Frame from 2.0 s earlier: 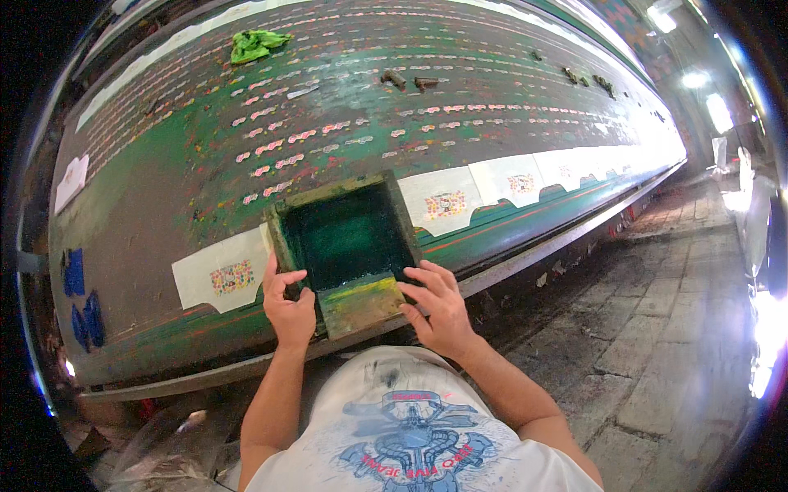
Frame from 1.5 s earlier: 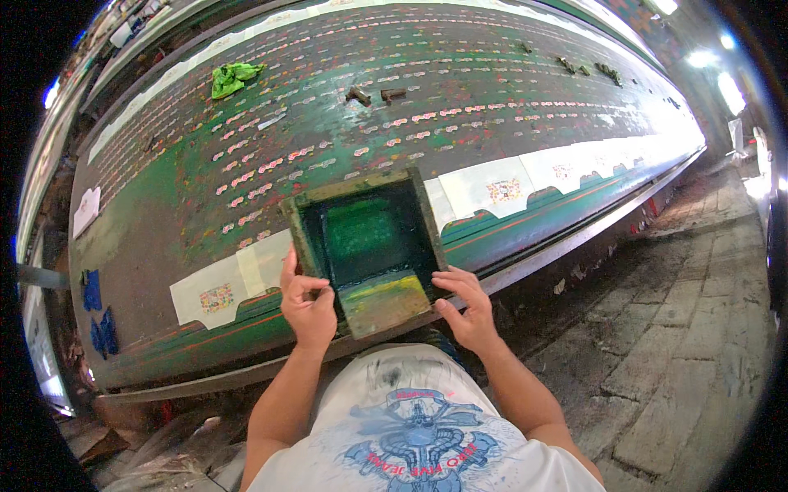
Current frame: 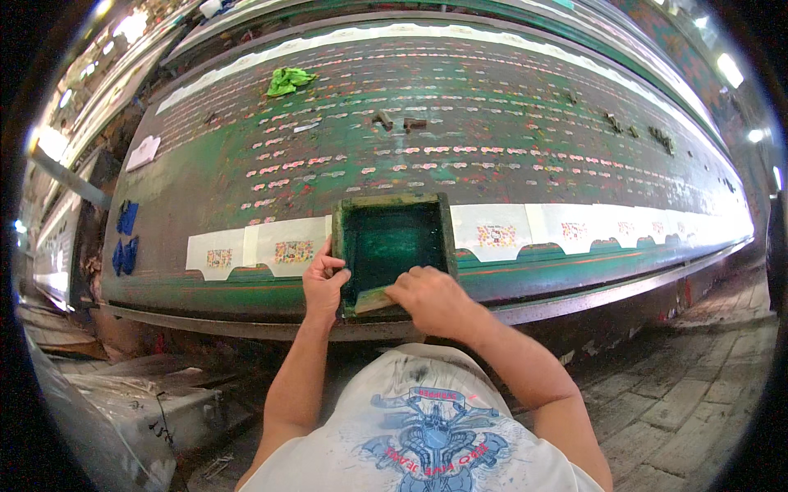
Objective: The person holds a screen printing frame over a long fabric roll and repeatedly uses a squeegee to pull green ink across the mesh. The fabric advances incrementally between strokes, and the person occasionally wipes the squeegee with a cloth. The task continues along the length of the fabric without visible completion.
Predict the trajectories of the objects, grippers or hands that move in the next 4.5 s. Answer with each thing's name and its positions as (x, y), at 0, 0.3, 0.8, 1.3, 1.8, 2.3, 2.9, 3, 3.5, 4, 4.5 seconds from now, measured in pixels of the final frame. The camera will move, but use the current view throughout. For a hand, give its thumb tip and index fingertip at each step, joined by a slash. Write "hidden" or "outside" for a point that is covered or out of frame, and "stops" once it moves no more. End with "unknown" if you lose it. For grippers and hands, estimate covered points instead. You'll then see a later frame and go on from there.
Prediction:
wooden screen printing frame with green ink: (394, 255) (402, 256) (401, 260) (400, 256) (420, 246) (494, 244) (487, 248) (489, 249) (495, 248) stops
ink-stained wooden squeegee: (387, 296) (396, 232) (391, 273) (390, 304) (422, 303) (491, 291) (508, 291) (505, 293) (505, 259) (499, 242) (503, 293)
left hand: (346, 271)/(341, 264) (347, 267)/(347, 252) (352, 271)/(350, 257) (355, 281)/(355, 258) (371, 279)/(374, 264) (440, 272)/(440, 257) (442, 274)/(438, 269) (444, 274)/(440, 270) (450, 266)/(452, 259) (449, 264)/(452, 257) (453, 271)/(453, 250)
right hand: (409, 305)/(395, 294) (416, 237)/(402, 231) (415, 285)/(390, 267) (402, 326)/(396, 303) (470, 312)/(475, 292) (541, 301)/(544, 284) (523, 316)/(524, 297) (512, 316)/(509, 295) (526, 262)/(512, 256) (516, 252)/(498, 237) (511, 314)/(501, 292)

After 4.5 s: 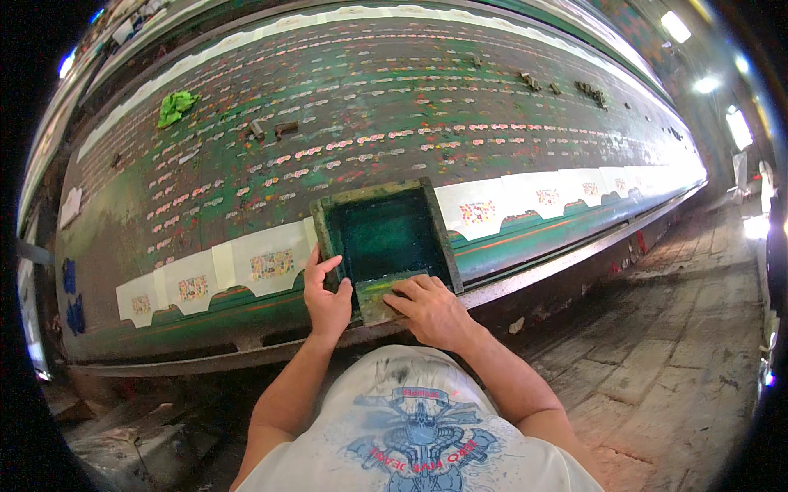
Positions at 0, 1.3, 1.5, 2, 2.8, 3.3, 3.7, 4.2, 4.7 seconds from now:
wooden screen printing frame with green ink: (385, 248) (475, 221) (480, 221) (470, 223) (475, 227) (473, 226) (509, 213) (548, 204) (532, 208)
ink-stained wooden squeegee: (393, 298) (483, 267) (487, 266) (493, 264) (484, 230) (495, 266) (519, 257) (554, 241) (574, 238)
left hand: (342, 279)/(337, 258) (425, 260)/(422, 252) (429, 260)/(426, 254) (435, 259)/(432, 255) (439, 259)/(440, 256) (435, 258)/(438, 254) (467, 247)/(471, 244) (508, 235)/(512, 227) (507, 237)/(509, 230)
right hand: (406, 318)/(389, 298) (532, 270)/(532, 253) (536, 266)/(536, 250) (511, 275)/(497, 260) (504, 238)/(486, 225) (511, 280)/(504, 261) (554, 254)/(553, 239) (584, 243)/(583, 229) (585, 246)/(585, 232)

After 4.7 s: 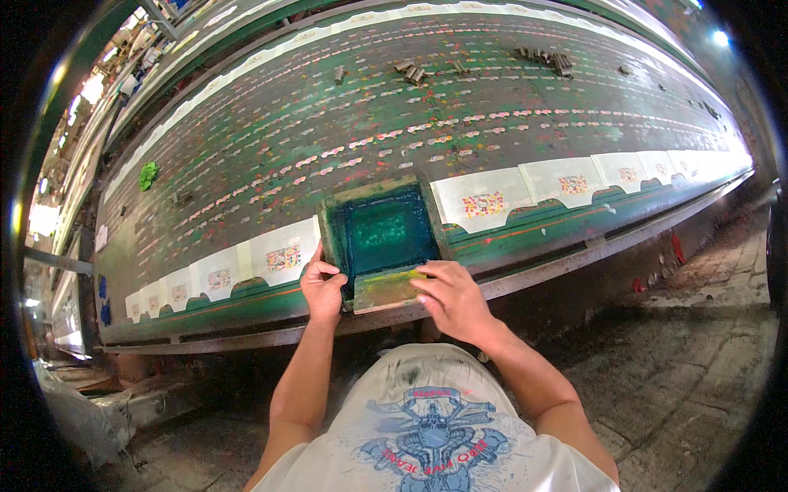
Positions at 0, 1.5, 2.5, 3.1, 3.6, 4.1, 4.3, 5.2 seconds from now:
wooden screen printing frame with green ink: (387, 241) (391, 242) (470, 220) (474, 217) (481, 217) (490, 214) (488, 215) (510, 205)
ink-stained wooden squeegee: (390, 289) (385, 277) (482, 268) (505, 256) (495, 256) (482, 179) (486, 200) (525, 256)
left hand: (344, 277)/(334, 272) (352, 267)/(345, 247) (424, 258)/(424, 243) (436, 255)/(433, 243) (444, 251)/(440, 246) (448, 247)/(447, 239) (447, 246)/(443, 230) (467, 243)/(473, 227)
right hand: (420, 300)/(416, 281) (407, 288)/(383, 272) (527, 262)/(528, 242) (526, 273)/(524, 255) (517, 259)/(503, 250) (504, 183)/(482, 175) (510, 205)/(485, 196) (563, 252)/(564, 233)

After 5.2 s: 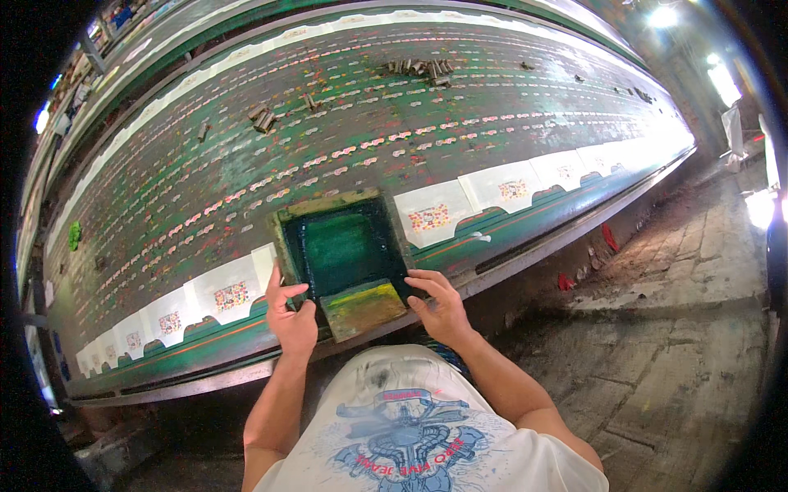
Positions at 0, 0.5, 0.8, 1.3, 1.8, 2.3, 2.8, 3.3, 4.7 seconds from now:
wooden screen printing frame with green ink: (342, 258) (427, 230) (428, 230) (423, 234) (429, 231) (430, 234) (434, 231) (436, 225) (495, 206)
ink-stained wooden squeegee: (363, 310) (443, 273) (445, 272) (449, 272) (423, 205) (432, 233) (449, 273) (453, 273) (542, 229)
left hand: (306, 301)/(305, 287) (385, 270)/(383, 258) (385, 272)/(381, 264) (388, 271)/(384, 269) (387, 261)/(384, 246) (391, 264)/(388, 249) (396, 263)/(388, 240) (398, 266)/(398, 246) (472, 235)/(470, 225)
right hand: (409, 301)/(408, 280) (489, 264)/(487, 244) (492, 264)/(490, 246) (458, 286)/(446, 271) (438, 206)/(426, 204) (450, 236)/(429, 230) (459, 292)/(446, 274) (493, 257)/(493, 238) (558, 235)/(557, 220)

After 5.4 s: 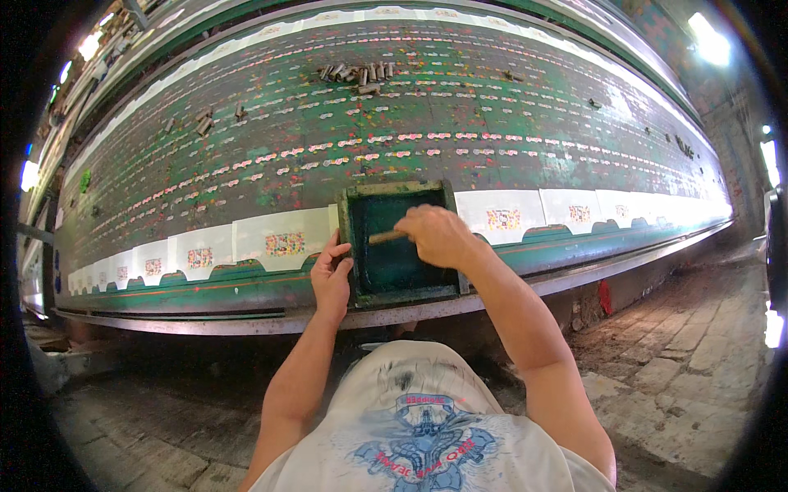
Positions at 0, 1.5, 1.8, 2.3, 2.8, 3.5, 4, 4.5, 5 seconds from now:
wooden screen printing frame with green ink: (401, 244) (484, 229) (500, 231) (491, 231) (494, 234) (500, 233) (501, 232) (499, 234) (505, 228)
ink-stained wooden squeegee: (399, 234) (492, 275) (506, 273) (517, 269) (509, 255) (494, 242) (513, 219) (510, 253) (514, 275)
left hand: (352, 263)/(349, 246) (439, 258)/(444, 243) (454, 259)/(455, 246) (458, 260)/(457, 253) (457, 257)/(459, 248) (456, 246)/(445, 217) (454, 245)/(438, 210) (458, 251)/(448, 227) (459, 258)/(464, 236)
right hand: (416, 237)/(404, 232) (531, 273)/(533, 258) (548, 273)/(547, 257) (535, 287)/(536, 268) (527, 260)/(511, 247) (510, 239)/(496, 242) (530, 213)/(513, 211) (527, 261)/(511, 248) (541, 277)/(544, 256)

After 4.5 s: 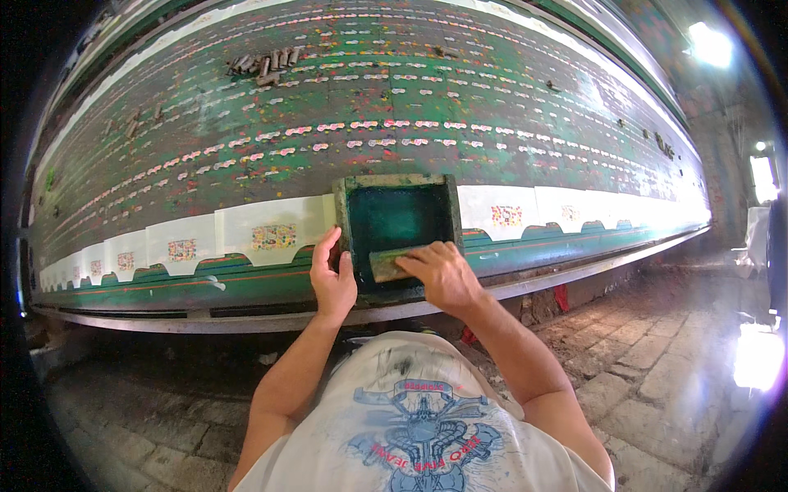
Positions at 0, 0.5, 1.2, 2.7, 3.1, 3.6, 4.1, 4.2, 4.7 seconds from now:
wooden screen printing frame with green ink: (399, 237) (401, 233) (500, 226) (499, 231) (502, 226) (513, 222) (563, 221) (566, 222) (553, 219)
ink-stained wooden squeegee: (401, 263) (408, 287) (505, 269) (509, 230) (511, 267) (517, 267) (566, 257) (568, 257) (582, 256)
left hand: (350, 255)/(337, 229) (349, 264)/(353, 239) (452, 250)/(455, 243) (459, 243)/(461, 236) (465, 245)/(467, 226) (469, 248)/(477, 234) (527, 241)/(532, 232) (530, 241)/(533, 233) (530, 243)/(533, 239)
right hand: (424, 273)/(403, 258) (440, 293)/(446, 268) (547, 270)/(545, 255) (520, 238)/(507, 225) (516, 279)/(507, 262) (554, 264)/(554, 250) (594, 258)/(594, 247) (596, 259)/(595, 247) (589, 272)/(591, 257)

